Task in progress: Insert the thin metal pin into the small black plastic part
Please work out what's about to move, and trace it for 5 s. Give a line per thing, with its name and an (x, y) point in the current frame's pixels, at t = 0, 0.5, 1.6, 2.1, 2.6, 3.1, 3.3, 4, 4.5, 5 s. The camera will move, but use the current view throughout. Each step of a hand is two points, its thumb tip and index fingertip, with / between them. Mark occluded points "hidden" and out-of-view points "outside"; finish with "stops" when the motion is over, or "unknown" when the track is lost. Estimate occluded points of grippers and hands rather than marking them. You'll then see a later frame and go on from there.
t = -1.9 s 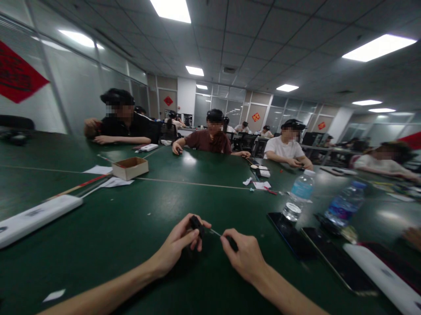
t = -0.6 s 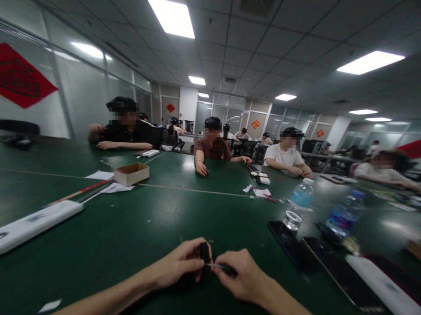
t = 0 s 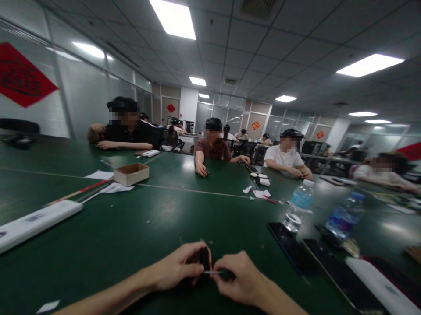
small black plastic part: (204, 260) (200, 235) (197, 232) (200, 237) stops
thin metal pin tool with dark handle: (220, 273) (226, 246) (219, 252) (219, 257) (220, 255) (221, 252) (223, 249) (222, 252) (222, 253) (221, 256)
left hand: (206, 272)/(212, 267) (204, 240)/(207, 239) (200, 231)/(205, 231) (201, 236)/(207, 229) (201, 235)/(207, 230) (199, 234)/(206, 227) (199, 234)/(206, 228) (202, 238)/(208, 230) stops
right hand: (220, 280)/(215, 277) (226, 253)/(221, 243) (221, 258)/(217, 253) (221, 259)/(217, 257) (222, 258)/(218, 256) (223, 256)/(218, 255) (224, 253)/(220, 250) (223, 255)/(220, 257) (223, 255)/(221, 258) (221, 259)/(218, 260)

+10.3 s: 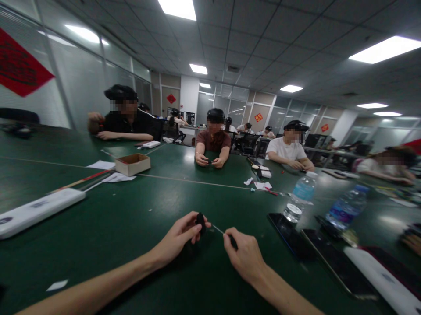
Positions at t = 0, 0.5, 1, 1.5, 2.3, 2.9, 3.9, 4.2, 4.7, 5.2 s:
small black plastic part: (201, 223) (200, 225) (199, 224) (202, 225) (201, 225) (202, 226) (203, 228) (203, 227) (202, 226) (207, 232)
thin metal pin tool with dark handle: (226, 235) (226, 236) (222, 241) (223, 241) (223, 242) (222, 242) (222, 244) (222, 244) (223, 242) (229, 231)
left hand: (202, 224)/(207, 220) (202, 224)/(208, 221) (200, 223)/(207, 219) (203, 226)/(210, 218) (205, 228)/(211, 221) (205, 230)/(212, 223) (204, 229)/(211, 222) (203, 228)/(211, 221) (204, 229)/(208, 226) (211, 236)/(216, 233)
right hand: (226, 236)/(224, 240) (226, 237)/(223, 240) (223, 243)/(219, 245) (223, 243)/(221, 247) (223, 243)/(222, 248) (223, 243)/(222, 247) (222, 244)/(221, 250) (223, 243)/(221, 249) (224, 243)/(223, 247) (227, 232)/(224, 238)

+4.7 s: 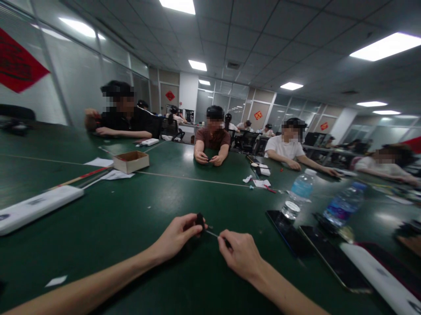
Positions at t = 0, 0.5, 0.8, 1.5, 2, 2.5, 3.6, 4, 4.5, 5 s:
small black plastic part: (201, 222) (206, 229) (205, 226) (203, 228) (203, 228) (203, 225) (210, 252) (205, 232) (207, 241) (211, 255)
thin metal pin tool with dark handle: (221, 238) (227, 228) (224, 231) (220, 233) (221, 232) (222, 233) (237, 251) (228, 237) (230, 246) (238, 257)
left hand: (203, 225)/(207, 223) (210, 232)/(215, 230) (205, 226)/(212, 218) (205, 229)/(213, 221) (204, 227)/(211, 213) (204, 228)/(211, 214) (206, 256)/(224, 241) (204, 235)/(214, 220) (204, 246)/(219, 229) (204, 258)/(224, 242)
right hand: (222, 239)/(222, 243) (226, 228)/(223, 235) (223, 232)/(221, 237) (222, 238)/(216, 229) (222, 238)/(218, 225) (223, 238)/(218, 231) (241, 256)/(240, 264) (228, 240)/(225, 244) (230, 249)/(228, 261) (238, 261)/(235, 266)

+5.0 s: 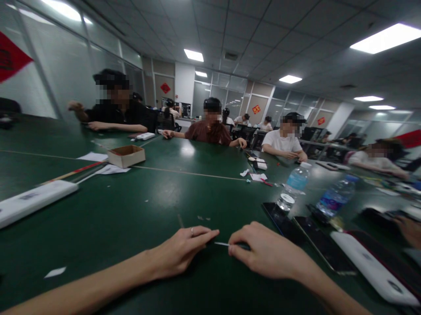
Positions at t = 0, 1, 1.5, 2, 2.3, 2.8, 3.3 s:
small black plastic part: (208, 244) (193, 214) (199, 222) (204, 223) (206, 223) (205, 226) (205, 233)
thin metal pin tool with dark handle: (234, 246) (223, 228) (221, 221) (226, 220) (229, 220) (228, 220) (224, 220)
left hand: (201, 247)/(221, 233) (194, 212)/(199, 206) (202, 225)/(208, 216) (205, 228)/(210, 216) (206, 230)/(212, 218) (207, 235)/(214, 224) (206, 243)/(213, 243)
right hand: (234, 249)/(231, 254) (216, 254)/(223, 240) (208, 236)/(215, 230) (213, 226)/(221, 227) (212, 229)/(223, 226) (209, 231)/(223, 225) (206, 238)/(219, 229)

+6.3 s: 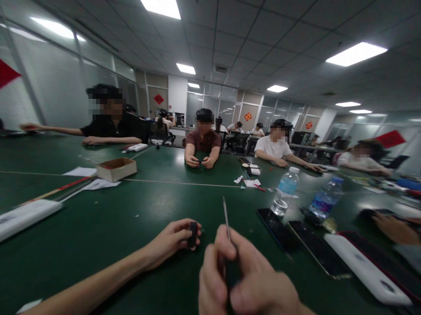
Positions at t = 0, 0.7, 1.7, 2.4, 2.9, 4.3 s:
small black plastic part: (193, 234) (190, 223) (190, 225) (195, 233) (191, 225) (191, 226)
thin metal pin tool with dark handle: (230, 245) (213, 230) (210, 238) (218, 226) (212, 239) (213, 239)
left hand: (195, 232)/(202, 226) (190, 222)/(195, 214) (192, 226)/(194, 218) (198, 237)/(201, 228) (192, 225)/(197, 214) (195, 229)/(199, 221)
right hand: (215, 274)/(216, 252) (214, 237)/(209, 227) (212, 243)/(208, 239) (217, 232)/(213, 229) (213, 241)/(211, 241) (214, 240)/(214, 243)

